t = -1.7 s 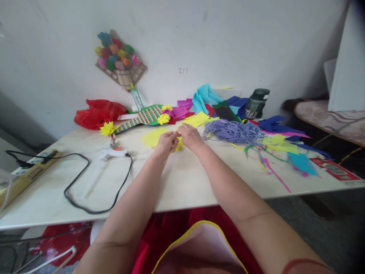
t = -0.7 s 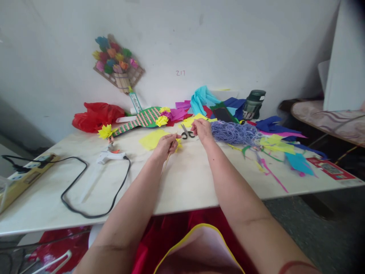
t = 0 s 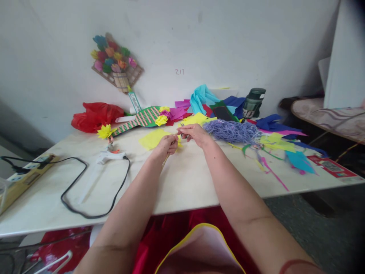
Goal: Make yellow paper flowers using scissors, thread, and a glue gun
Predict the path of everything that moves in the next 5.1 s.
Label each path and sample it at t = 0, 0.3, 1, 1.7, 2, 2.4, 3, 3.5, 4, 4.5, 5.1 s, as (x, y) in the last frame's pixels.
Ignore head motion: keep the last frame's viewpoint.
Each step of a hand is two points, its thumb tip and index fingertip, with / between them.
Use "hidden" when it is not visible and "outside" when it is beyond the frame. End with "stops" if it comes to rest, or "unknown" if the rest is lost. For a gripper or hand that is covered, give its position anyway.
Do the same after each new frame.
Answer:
thin wooden stick: (170, 150) (170, 150) (171, 148) (171, 150) (171, 149) (171, 149) (171, 149) (171, 149) (172, 147) (174, 144) (174, 143)

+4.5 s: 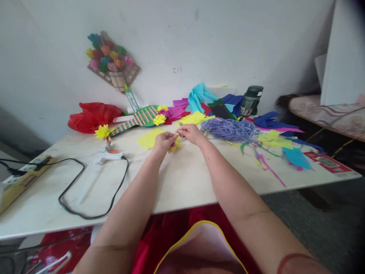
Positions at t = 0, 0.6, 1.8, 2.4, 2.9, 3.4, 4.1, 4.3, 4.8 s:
right hand: (178, 132)/(175, 134) (178, 133)/(175, 133) (178, 133)/(176, 133) (182, 136)/(180, 135) (182, 136)/(181, 136) stops

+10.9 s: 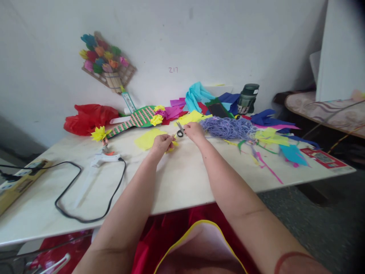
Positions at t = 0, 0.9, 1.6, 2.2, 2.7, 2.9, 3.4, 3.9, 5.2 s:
thin wooden stick: (173, 138) (175, 136) (167, 143) (173, 132) (174, 131) (174, 131) (165, 123) (169, 139) (166, 124)
small yellow paper petal: hidden (179, 132) (173, 131) (177, 126) (177, 125) (178, 125) (181, 121) (171, 128) (164, 137)
left hand: (175, 135)/(175, 141) (178, 136)/(178, 140) (172, 134)/(173, 136) (174, 134)/(172, 137) (173, 134)/(171, 136) (172, 134)/(171, 136) (165, 128)/(165, 131) (171, 129)/(170, 132) (165, 140)/(163, 139)
right hand: (184, 127)/(183, 130) (178, 124)/(181, 129) (173, 124)/(174, 129) (176, 122)/(177, 124) (177, 121)/(178, 125) (177, 122)/(178, 126) (184, 116)/(184, 125) (172, 122)/(171, 126) (173, 131)/(171, 132)

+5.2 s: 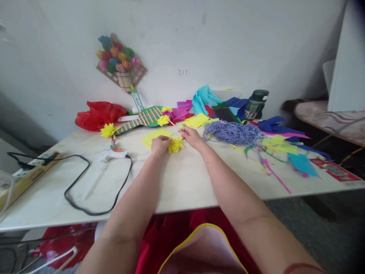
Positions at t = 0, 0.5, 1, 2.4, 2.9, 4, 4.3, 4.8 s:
thin wooden stick: (174, 125) (176, 130) (177, 133) (178, 136) (179, 136) (179, 137) (179, 137) hidden
left hand: (171, 140)/(169, 140) (173, 137)/(172, 137) (176, 140)/(174, 139) (180, 143)/(176, 141) (180, 143)/(176, 140) (180, 142)/(178, 145) (180, 143)/(180, 145) (177, 142)/(179, 141)

